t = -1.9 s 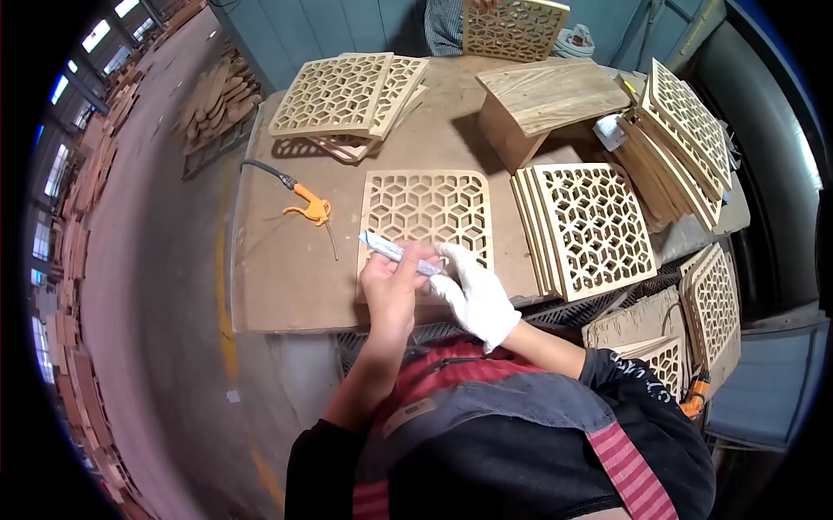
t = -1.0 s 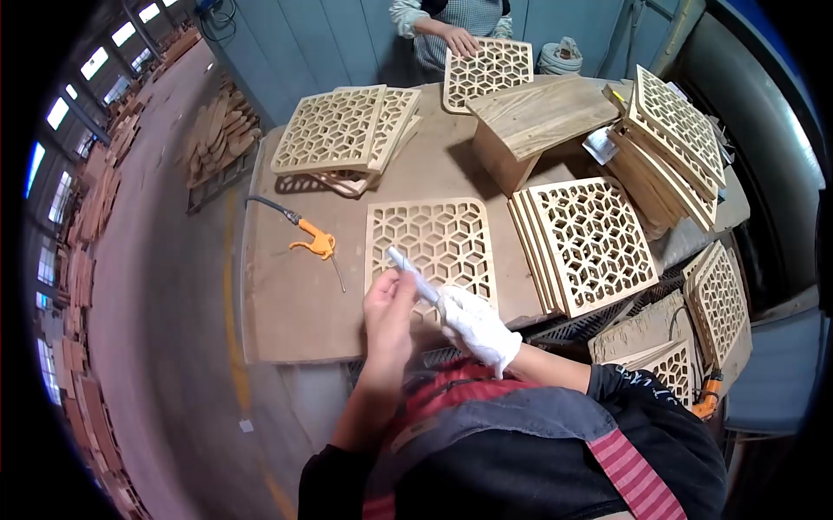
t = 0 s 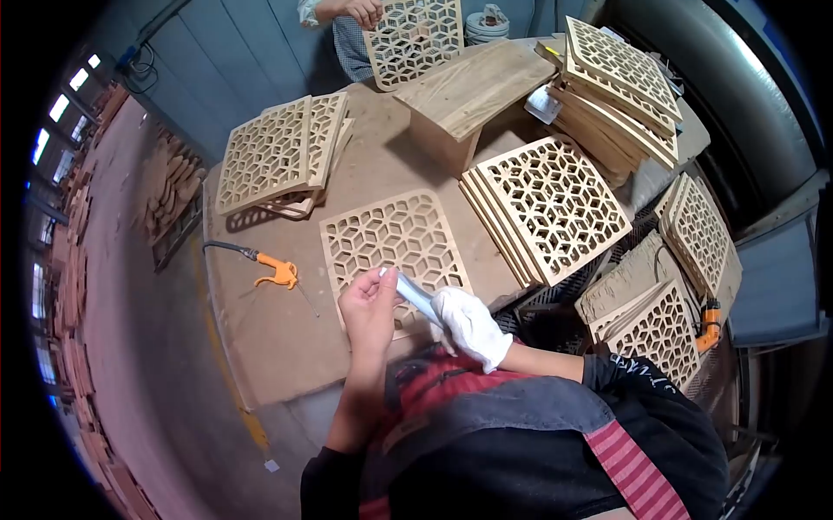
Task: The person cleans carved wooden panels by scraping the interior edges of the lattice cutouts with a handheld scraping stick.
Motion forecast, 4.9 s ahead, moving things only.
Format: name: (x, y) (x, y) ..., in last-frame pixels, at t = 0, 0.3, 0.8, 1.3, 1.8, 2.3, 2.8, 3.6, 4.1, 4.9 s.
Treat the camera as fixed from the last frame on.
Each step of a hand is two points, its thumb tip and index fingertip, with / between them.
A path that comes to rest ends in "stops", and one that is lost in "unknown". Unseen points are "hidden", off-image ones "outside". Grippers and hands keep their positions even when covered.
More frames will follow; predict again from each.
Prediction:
square wooden lattice panel: (396, 257) (396, 257) (396, 257) (396, 257) (396, 257) (396, 257) (396, 257) (398, 277) (308, 248) (314, 258)
scraping stick with pale blue tip: (422, 303) (422, 302) (424, 295) (428, 300) (422, 325) (418, 327) (423, 344) (475, 284) (505, 237) (421, 297)
left hand: (388, 269)/(393, 270) (397, 274)/(402, 275) (404, 281)/(408, 276) (409, 294)/(414, 288) (404, 310)/(405, 313) (402, 328)/(408, 317) (405, 339)/(405, 337) (422, 349)/(412, 332) (292, 295)/(288, 290) (302, 348)/(292, 329)
right hand: (436, 300)/(433, 320) (423, 307)/(422, 318) (427, 299)/(428, 304) (429, 305)/(431, 306) (426, 323)/(432, 330) (425, 328)/(432, 338) (423, 350)/(432, 355) (478, 286)/(481, 297) (501, 261)/(505, 264) (428, 302)/(429, 308)

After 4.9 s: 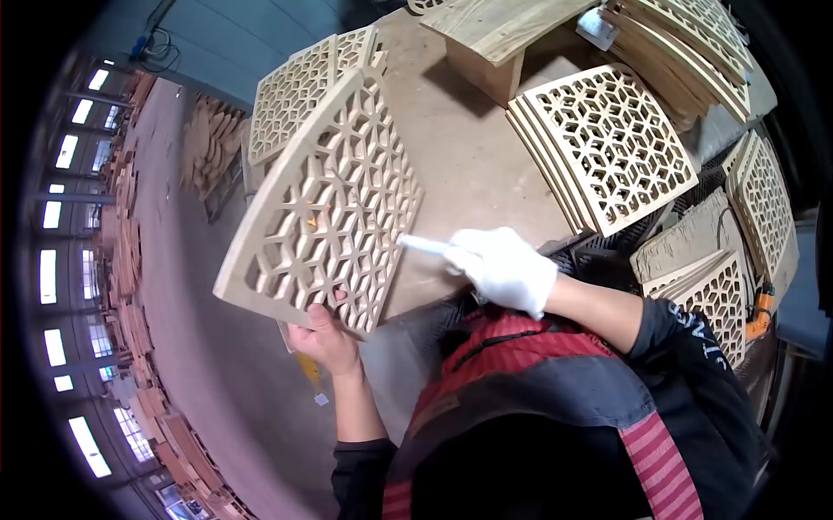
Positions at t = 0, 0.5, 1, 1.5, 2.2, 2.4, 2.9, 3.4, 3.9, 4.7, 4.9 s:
square wooden lattice panel: (341, 201) (374, 203) (362, 203) (369, 194) (361, 195) stops
scraping stick with pale blue tip: (442, 250) (406, 246) (386, 245) (393, 242) (388, 239) (382, 241) (379, 239) (451, 247) (402, 243) (441, 225) (440, 222)
left hand: (310, 307)/(307, 284) (377, 291)/(354, 279) (342, 221)/(306, 189) (350, 213)/(323, 204) (332, 208)/(313, 203) (338, 212)/(316, 205) (334, 209)/(313, 199) (326, 208)/(312, 198) (328, 205)/(310, 198) stops
right hand: (448, 257)/(453, 262) (430, 263)/(424, 253) (398, 259)/(403, 257) (405, 259)/(411, 258) (401, 250)/(406, 250) (380, 253)/(383, 252) (390, 256)/(389, 250) (459, 257)/(465, 255) (390, 254)/(391, 255) (446, 234)/(451, 236) (447, 231)/(452, 236)

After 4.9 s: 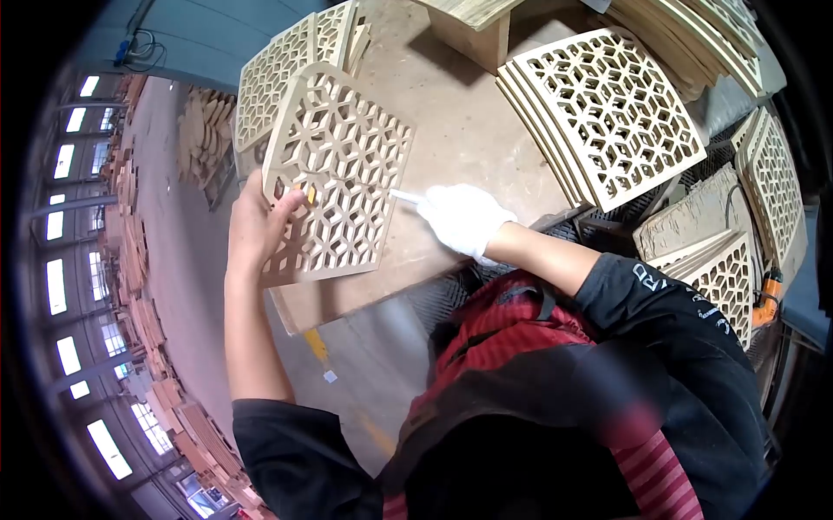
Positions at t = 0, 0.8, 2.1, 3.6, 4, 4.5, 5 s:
square wooden lattice panel: (335, 178) (329, 176) (313, 182) (316, 179) stops
scraping stick with pale blue tip: (420, 200) hidden (301, 260) (332, 253) (358, 249) (347, 242) (366, 242)
left hand: (294, 189)/(285, 186) (306, 253)/(279, 248) (264, 228)/(271, 236) (290, 237)/(275, 228) (286, 233)/(276, 229) stops
right hand: (428, 210)/(435, 215) (339, 253)/(333, 240) (307, 282)/(309, 274) (347, 275)/(352, 267) (369, 266)/(377, 259) (365, 261)/(360, 254) (386, 261)/(383, 254)

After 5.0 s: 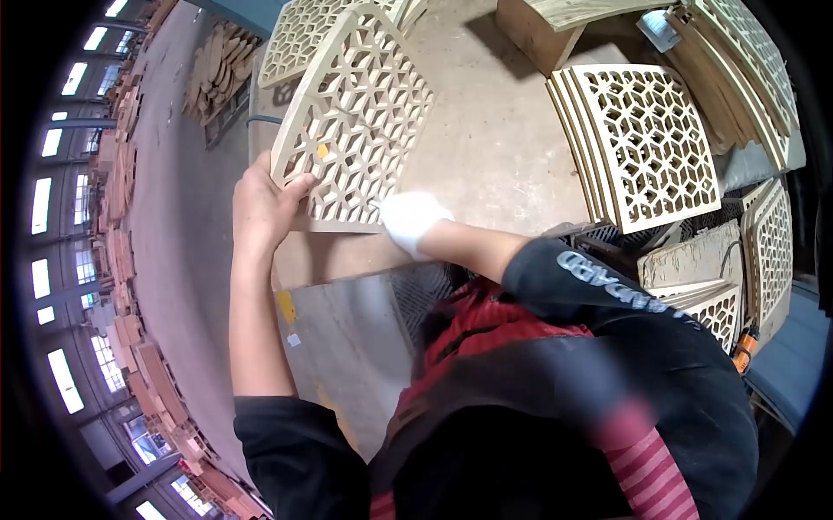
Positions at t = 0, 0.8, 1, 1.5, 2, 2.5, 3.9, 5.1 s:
square wooden lattice panel: (354, 122) (361, 125) (371, 124) (388, 129) (396, 140) (388, 142) (381, 139) (375, 135)
scraping stick with pale blue tip: (387, 208) (443, 217) (465, 218) (483, 206) (441, 182) (467, 214) (400, 158) (479, 193)
left hand: (307, 177)/(295, 166) (309, 178)/(294, 172) (316, 155)/(299, 136) (345, 111)/(338, 78) (363, 121)/(352, 104) (352, 137)/(343, 114) (346, 151)/(338, 101) (336, 145)/(330, 101)
right hand: (404, 233)/(401, 225) (457, 235)/(456, 235) (473, 233)/(475, 237) (492, 224)/(496, 233) (453, 206)/(449, 204) (481, 236)/(476, 231) (407, 175)/(410, 180) (484, 207)/(484, 206)

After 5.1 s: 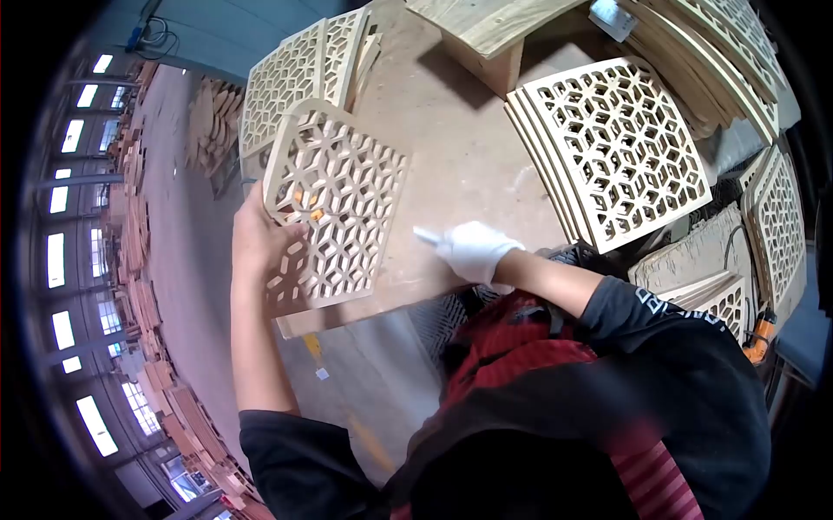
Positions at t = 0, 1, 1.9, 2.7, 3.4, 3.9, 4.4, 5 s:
square wooden lattice panel: (331, 211) (326, 220) (315, 211) (338, 195) (336, 193) (330, 191) (323, 188) (320, 189)
scraping stick with pale blue tip: (441, 240) hidden hidden (435, 177) (378, 153) (423, 175) (392, 160) (380, 158)
left hand: (298, 227)/(286, 188) (306, 232)/(287, 200) (297, 227)/(279, 193) (318, 194)/(297, 167) (325, 157)/(306, 130) (310, 156)/(293, 135) (310, 153)/(289, 132) (308, 155)/(287, 139)
right hand: (446, 255)/(449, 252) (339, 168)/(348, 162) (345, 165)/(355, 164) (441, 190)/(442, 192) (393, 177)/(394, 174) (432, 187)/(434, 190) (401, 170)/(403, 174) (385, 166)/(389, 168)

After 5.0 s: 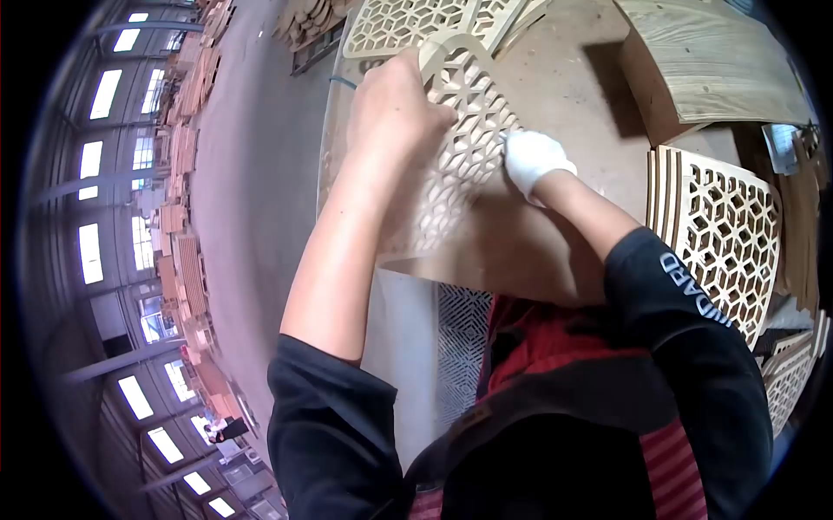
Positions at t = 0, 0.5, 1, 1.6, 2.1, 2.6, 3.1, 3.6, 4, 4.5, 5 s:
square wooden lattice panel: (440, 159) (446, 152) (452, 154) (452, 147) (458, 152) (449, 157) (438, 176) (491, 196) (495, 224) (533, 253) (459, 184)
scraping stick with pale blue tip: (510, 140) (536, 166) (543, 170) (513, 133) (528, 150) (548, 203) (606, 207) (654, 187) (659, 189) (664, 165) (567, 87)
left hand: (442, 111)/(423, 80) (443, 108)/(420, 74) (445, 106)/(430, 73) (449, 107)/(431, 73) (453, 105)/(437, 75) (445, 107)/(428, 78) (413, 117)/(391, 95) (337, 176)/(346, 169) (341, 183)/(373, 184) (441, 250)/(469, 255) (289, 209)/(338, 192)
right hand: (513, 154)/(514, 155) (538, 178)/(544, 182) (551, 187)/(551, 193) (508, 134)/(517, 153) (540, 168)/(532, 168) (552, 225)/(551, 228) (603, 219)/(595, 232) (651, 197)/(628, 213) (655, 199)/(633, 211) (673, 183)/(639, 190) (541, 30)/(526, 75)

